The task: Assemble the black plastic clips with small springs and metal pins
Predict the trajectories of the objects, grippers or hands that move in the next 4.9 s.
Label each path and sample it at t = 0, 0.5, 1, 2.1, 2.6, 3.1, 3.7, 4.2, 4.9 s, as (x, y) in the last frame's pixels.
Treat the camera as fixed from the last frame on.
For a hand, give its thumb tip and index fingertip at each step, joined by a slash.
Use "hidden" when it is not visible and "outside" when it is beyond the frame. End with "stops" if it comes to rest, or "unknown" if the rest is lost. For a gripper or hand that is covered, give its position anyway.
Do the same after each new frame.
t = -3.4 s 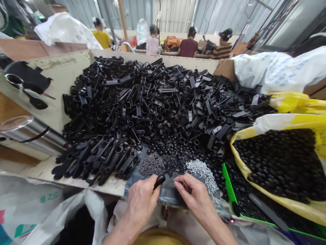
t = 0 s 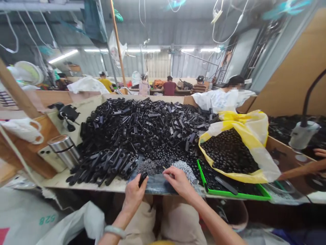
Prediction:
black plastic clip: (143, 179) (143, 178) (141, 179) (144, 173) (145, 176) (148, 173) (151, 179) (151, 182) (147, 183)
thin metal pick tool: (165, 169) (157, 168) (163, 167) (163, 168) (161, 168) (165, 172) (168, 173) (160, 179) (152, 185)
left hand: (146, 176)/(144, 182) (146, 177)/(144, 177) (146, 177)/(144, 184) (152, 167)/(151, 179) (153, 170)/(152, 180) (155, 169)/(154, 178) (156, 180)/(157, 178) (153, 185)/(154, 179) (150, 182)/(153, 185)
right hand: (165, 173)/(163, 176) (157, 173)/(158, 171) (166, 173)/(164, 175) (156, 171)/(156, 176) (155, 171)/(154, 177) (158, 174)/(156, 177) (159, 175)/(157, 175) (154, 179)/(153, 185) (156, 187)/(148, 184)

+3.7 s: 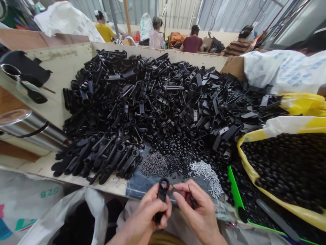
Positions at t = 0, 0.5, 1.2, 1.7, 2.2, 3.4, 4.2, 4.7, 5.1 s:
black plastic clip: (162, 195) (160, 191) (155, 192) (155, 188) (155, 187) (154, 187) (157, 187) (159, 187) (153, 178)
thin metal pick tool: (190, 191) (175, 195) (162, 198) (165, 191) (160, 192) (159, 192) (164, 199) (202, 151) (197, 135)
left hand: (171, 202)/(171, 191) (163, 202)/(164, 185) (159, 193)/(163, 195) (158, 188)/(161, 187) (158, 188)/(161, 188) (157, 189)/(159, 196) unknown
right hand: (175, 191)/(172, 189) (166, 193)/(165, 201) (167, 202)/(157, 194) (172, 199)/(163, 198) (167, 200)/(161, 205) (165, 197)/(161, 206) (169, 206)/(161, 214) (203, 164)/(200, 159) (201, 138)/(198, 141)

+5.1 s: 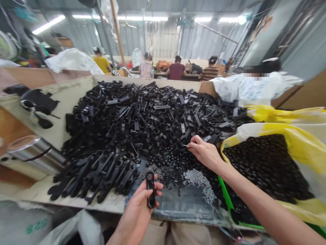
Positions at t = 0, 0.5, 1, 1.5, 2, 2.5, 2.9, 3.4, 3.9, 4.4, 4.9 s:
black plastic clip: (150, 189) (152, 190) (154, 189) (163, 191) (165, 193) (154, 194) (99, 161) (97, 161) hidden hidden hidden
black plastic clip: hidden hidden hidden hidden hidden hidden hidden hidden (147, 194) (148, 190) (153, 196)
thin metal pick tool: (186, 146) (164, 193) (171, 194) hidden hidden hidden hidden (131, 146) (150, 205) (168, 138) (165, 186)
left hand: (154, 189)/(155, 177) (149, 188)/(152, 177) (157, 187)/(159, 181) (167, 197)/(170, 194) (163, 202)/(166, 204) (146, 206)/(153, 208) (91, 169)/(94, 169) (83, 170)/(84, 167) (145, 180)/(149, 184) (154, 179)/(154, 178) (156, 192)/(160, 189)
right hand: (190, 147)/(188, 151) (155, 194)/(159, 207) (158, 194)/(159, 205) (163, 196)/(165, 192) (159, 194)/(164, 198) (153, 193)/(154, 189) (101, 155)/(104, 150) (134, 149)/(134, 152) (150, 204)/(153, 200) (173, 140)/(172, 142) (160, 188)/(159, 191)

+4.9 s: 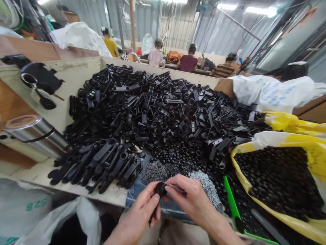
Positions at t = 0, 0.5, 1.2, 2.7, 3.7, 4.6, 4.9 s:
black plastic clip: (158, 195) (159, 203) (162, 213) (151, 218) (153, 189) (150, 195) (151, 195)
thin metal pick tool: (172, 186) (168, 201) hidden (166, 216) (192, 197) (179, 197) hidden
left hand: (163, 191)/(165, 187) (162, 208)/(159, 191) (163, 219)/(168, 212) (153, 223)/(152, 208) (166, 187)/(161, 198) (162, 191)/(157, 201) (163, 191)/(158, 203)
right hand: (167, 187)/(166, 190) (171, 199)/(168, 205) (173, 212)/(170, 219) (174, 216)/(167, 217) (182, 193)/(179, 198) (165, 194)/(164, 197) (167, 193)/(163, 197)

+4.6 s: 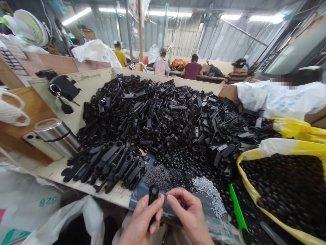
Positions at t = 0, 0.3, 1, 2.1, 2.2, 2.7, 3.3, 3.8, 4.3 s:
black plastic clip: (153, 196) (154, 197) (157, 198) (163, 205) (162, 204) (163, 202) (158, 197) stops
thin metal pick tool: (182, 201) hidden hidden (190, 203) (184, 207) (176, 204) (165, 209) (165, 202) (162, 201)
left hand: (165, 193)/(160, 204) (166, 193)/(161, 205) (167, 195)/(162, 207) (171, 216)/(171, 202) (169, 216)/(167, 197) (164, 211)/(159, 194) (160, 200)/(159, 193) (158, 197)/(158, 191) (160, 197)/(160, 193)
right hand: (167, 196)/(166, 200) (169, 195)/(166, 199) (171, 197)/(168, 202) (176, 203)/(173, 201) (171, 206)/(168, 204) (167, 201)/(167, 205) (169, 213)/(160, 199) (179, 212)/(165, 201) (172, 210)/(161, 207)

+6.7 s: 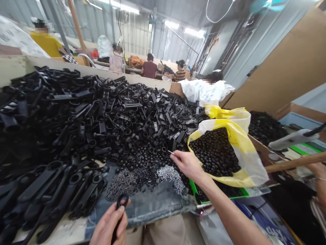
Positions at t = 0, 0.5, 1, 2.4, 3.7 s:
black plastic clip: hidden hidden (119, 206) hidden (4, 196)
thin metal pick tool: (171, 152) (182, 129) hidden hidden (114, 148)
right hand: (172, 156)/(172, 163) (183, 132)/(182, 130) (159, 159)/(160, 166) (133, 209)/(139, 220) (113, 153)/(116, 156)

